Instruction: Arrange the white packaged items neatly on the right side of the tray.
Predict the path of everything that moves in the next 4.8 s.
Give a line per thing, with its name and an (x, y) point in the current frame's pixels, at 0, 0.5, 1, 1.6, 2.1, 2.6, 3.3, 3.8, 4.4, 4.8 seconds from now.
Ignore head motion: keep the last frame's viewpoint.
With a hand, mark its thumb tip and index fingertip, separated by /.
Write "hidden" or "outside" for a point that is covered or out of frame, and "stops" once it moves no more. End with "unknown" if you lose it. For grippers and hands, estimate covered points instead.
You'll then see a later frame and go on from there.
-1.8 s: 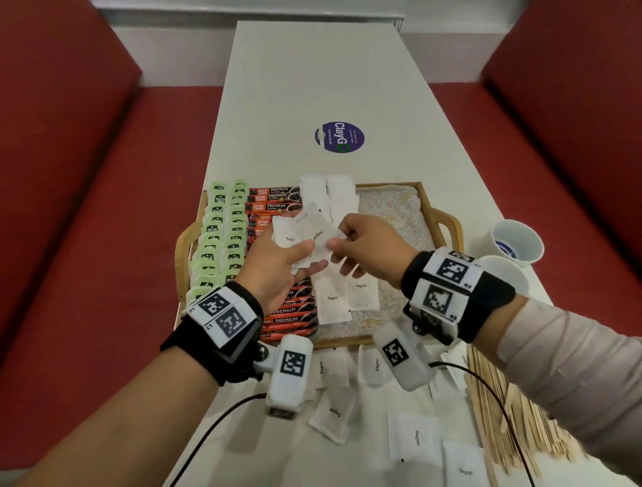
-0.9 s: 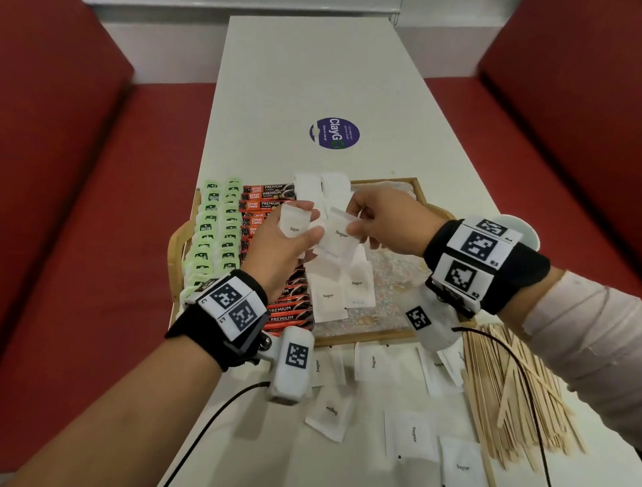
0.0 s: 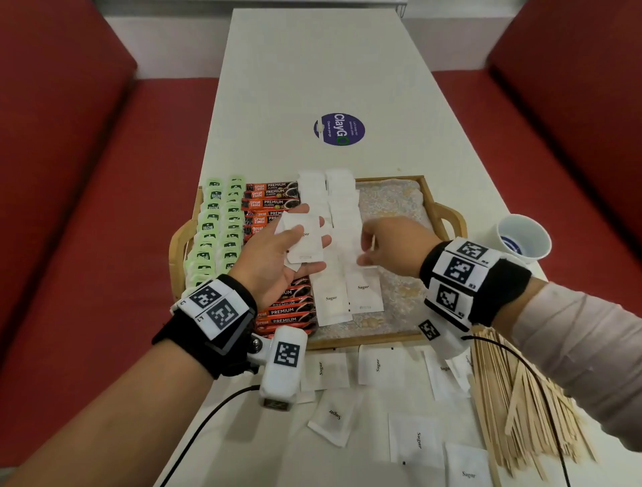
white sugar packet: (304, 239) (320, 270) (338, 308) (334, 309) (334, 314) stops
white sugar packet: (296, 240) (297, 251) (270, 255) (283, 257) (334, 256) (366, 297) stops
left hand: (301, 228)/(311, 207) (319, 256)/(324, 223) (268, 232)/(288, 221) (278, 241)/(291, 227) (335, 250)/(330, 232) (343, 317)/(337, 283) (344, 309)/(361, 319) (354, 311)/(360, 317) (408, 375)/(415, 362) (427, 466)/(428, 408)
right hand: (355, 258)/(364, 250) (332, 258)/(331, 252) (343, 290)/(340, 285) (334, 286)/(329, 288) (340, 251)/(341, 237) (369, 287)/(374, 276) (370, 294)/(374, 281) (370, 295)/(374, 284) (438, 380)/(439, 358) outside/(460, 433)

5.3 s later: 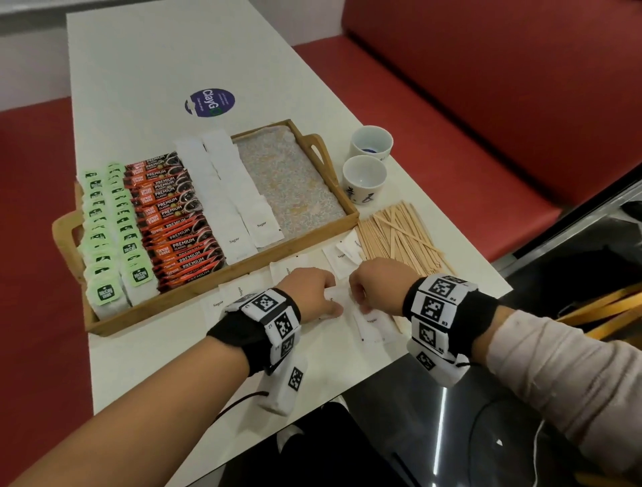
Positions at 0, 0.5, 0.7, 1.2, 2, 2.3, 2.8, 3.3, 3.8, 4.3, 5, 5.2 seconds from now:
white sugar packet: (337, 298) (318, 283) (315, 281) (316, 288) (302, 271) (302, 272) (284, 251) (273, 263) (268, 251) (198, 207) (192, 214) (192, 210)
white sugar packet: (373, 323) (369, 323) (364, 322) (318, 269) (302, 268) (302, 269) (284, 250) (272, 262) (265, 248) (192, 201) stops
white sugar packet: (339, 261) (339, 261) (339, 261) (337, 259) (335, 256) (336, 259) (287, 248) (273, 262) (268, 249) (196, 204) (208, 207) (218, 207)
white sugar packet: (350, 247) (350, 247) (350, 247) (350, 247) (350, 247) (350, 247) (350, 247) (332, 259) (324, 259) (268, 212) (266, 228) (268, 230)
left hand: (345, 307)/(331, 296) (319, 279)/(329, 271) (315, 277)/(330, 267) (336, 275)/(335, 265) (307, 260)/(318, 247) (304, 258)/(316, 249) (300, 251)/(309, 245) (280, 250)/(286, 239) (276, 239)/(281, 225) (206, 192)/(207, 178) (198, 202)/(206, 189) (210, 204)/(207, 187)
right hand: (363, 307)/(359, 301) (366, 330)/(353, 302) (356, 307)/(351, 306) (314, 261)/(319, 257) (343, 247)/(349, 253) (348, 247)/(347, 252) (295, 279)/(301, 281) (331, 258)/(333, 239) (321, 247)/(320, 240) (268, 204)/(270, 200) (257, 216)/(263, 207) (229, 181)/(234, 184)

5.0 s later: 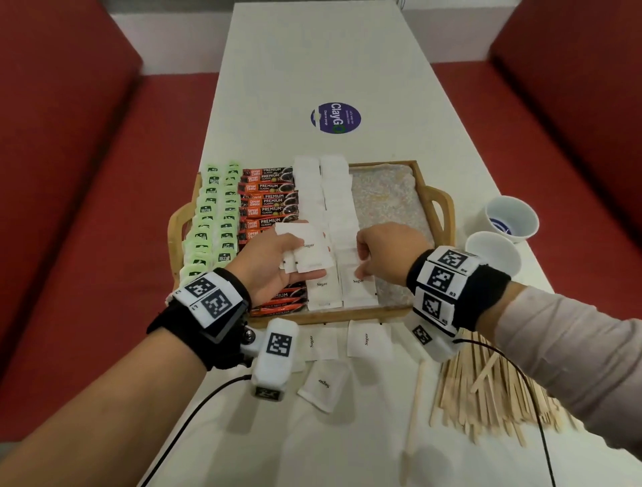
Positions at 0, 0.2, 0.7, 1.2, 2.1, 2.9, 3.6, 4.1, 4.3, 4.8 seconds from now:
white sugar packet: (292, 246) (293, 242) (268, 238) (277, 244) (282, 208) (263, 188) (285, 152) (336, 172) stops
white sugar packet: (296, 246) (296, 242) (268, 238) (277, 244) (310, 214) (309, 175) stops
white sugar packet: (311, 248) (321, 251) (328, 278) (326, 287) stops
left hand: (303, 240)/(314, 226) (314, 246)/(315, 223) (283, 226)/(281, 213) (281, 235)/(285, 219) (305, 197)/(301, 192) (260, 172)/(266, 167) (283, 134)/(285, 140) (300, 156)/(298, 145) stops
right hand: (353, 267)/(363, 258) (340, 226)/(343, 229) (330, 267)/(332, 260) (323, 275)/(329, 266) (319, 206)/(318, 205) (317, 163)/(317, 159) (303, 137)/(309, 147) (346, 174)/(349, 168) (344, 178)/(349, 171) (351, 171)/(359, 174)

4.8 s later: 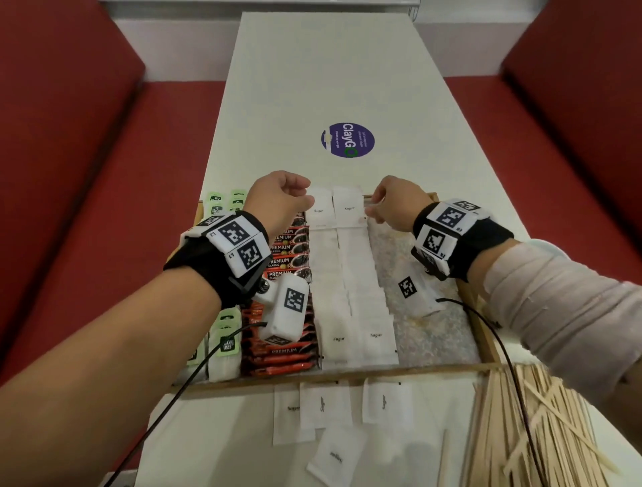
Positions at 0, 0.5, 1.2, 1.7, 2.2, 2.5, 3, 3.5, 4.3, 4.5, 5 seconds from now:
white sugar packet: (336, 457) (336, 457) (336, 457) (336, 457) (336, 457) (336, 457) (336, 457) (327, 454) (297, 370) (292, 368) (298, 375)
white sugar packet: (387, 403) (387, 403) (387, 403) (387, 403) (387, 403) (387, 403) (387, 403) (387, 403) (385, 406) (384, 406) (374, 420)
white sugar packet: (326, 405) (326, 405) (326, 405) (310, 426) (321, 424) (333, 408) (289, 410) (276, 410) (300, 390) (296, 387) (299, 393)
white sugar packet: (290, 415) (290, 415) (290, 415) (293, 427) (297, 427) (292, 406) (288, 420) (277, 416) (302, 396) (297, 392) (301, 398)
left hand: (311, 196)/(308, 181) (327, 291)/(323, 275) (293, 413)/(291, 410) (291, 433)/(272, 399) (281, 413)/(281, 413) (273, 397)/(282, 410) (288, 413)/(294, 392) (274, 414)/(277, 384) (307, 397)/(310, 361) (300, 395)/(300, 355) (305, 401)/(305, 363)
right hand: (368, 208)/(378, 213) (359, 294)/(372, 284) (350, 439)/(336, 411) (330, 441)/(321, 402) (340, 425)/(331, 418) (342, 405)/(351, 420) (324, 452)/(342, 444) outside/(331, 439) (354, 400)/(358, 405) (411, 399)/(392, 393) (382, 432)/(392, 397)

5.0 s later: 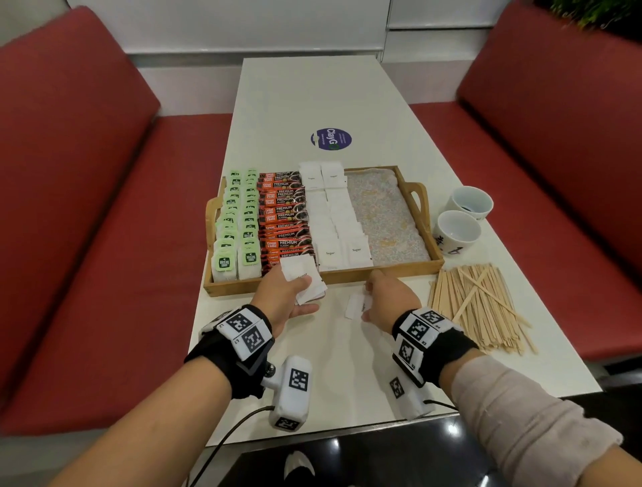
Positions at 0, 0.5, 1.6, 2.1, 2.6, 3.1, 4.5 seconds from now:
white sugar packet: (302, 276) (299, 249) (267, 164) (273, 163) (290, 164) (328, 162) hidden
white sugar packet: (358, 306) (362, 311) (319, 193) (316, 195) (315, 190) stops
white sugar packet: (304, 279) (304, 256) (269, 179) (274, 177) (277, 168) (288, 168) (311, 179)
white sugar packet: (305, 281) (305, 258) (269, 182) (274, 179) (275, 170) (285, 170) (290, 171)
left hand: (308, 278)/(307, 259) (310, 255)/(311, 237) (273, 178)/(270, 165) (278, 176)/(275, 163) (297, 176)/(290, 161) (290, 165)/(291, 157) (302, 175)/(302, 162)
right hand: (364, 313)/(370, 291) (365, 322)/(366, 307) (319, 197)/(332, 187) (315, 197)/(330, 189) (309, 161)/(312, 178) (339, 174)/(344, 176) (317, 185)/(326, 191)

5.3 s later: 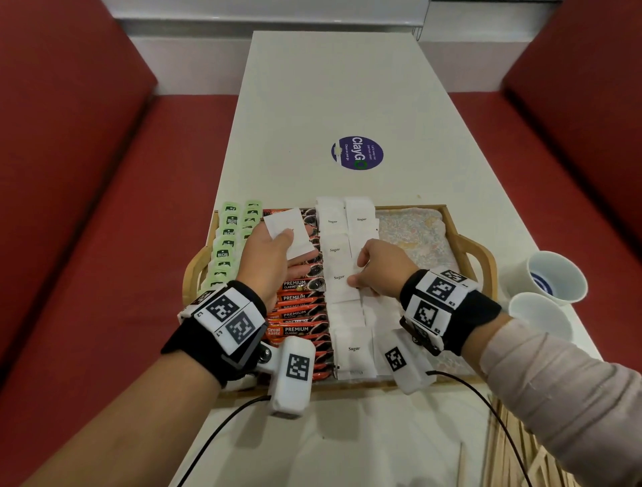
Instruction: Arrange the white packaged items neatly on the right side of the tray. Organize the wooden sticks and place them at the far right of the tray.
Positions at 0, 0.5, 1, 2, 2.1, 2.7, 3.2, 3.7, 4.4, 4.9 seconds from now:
white sugar packet: (289, 232) (320, 228) (370, 260) (370, 275) stops
wooden stir stick: (461, 465) (461, 465) (461, 465) (461, 465) (461, 465) (461, 465) (461, 465) (461, 465) (461, 465) (452, 426)
left hand: (286, 228)/(296, 212) (317, 223)/(324, 218) (356, 260)/(351, 243) (336, 261)/(345, 248) (331, 260)/(343, 245) (338, 248)/(352, 231) (352, 264)/(366, 246) (439, 363)/(451, 353) (462, 482)/(446, 441) (445, 432)/(439, 422)
right hand: (347, 279)/(361, 266) (339, 255)/(346, 244) (380, 260)/(386, 260) (396, 274)/(394, 269) (403, 259)/(400, 242) (389, 224)/(389, 210) (405, 228)/(402, 202) (572, 363)/(561, 333) (609, 400)/(597, 381) (610, 415)/(602, 406)

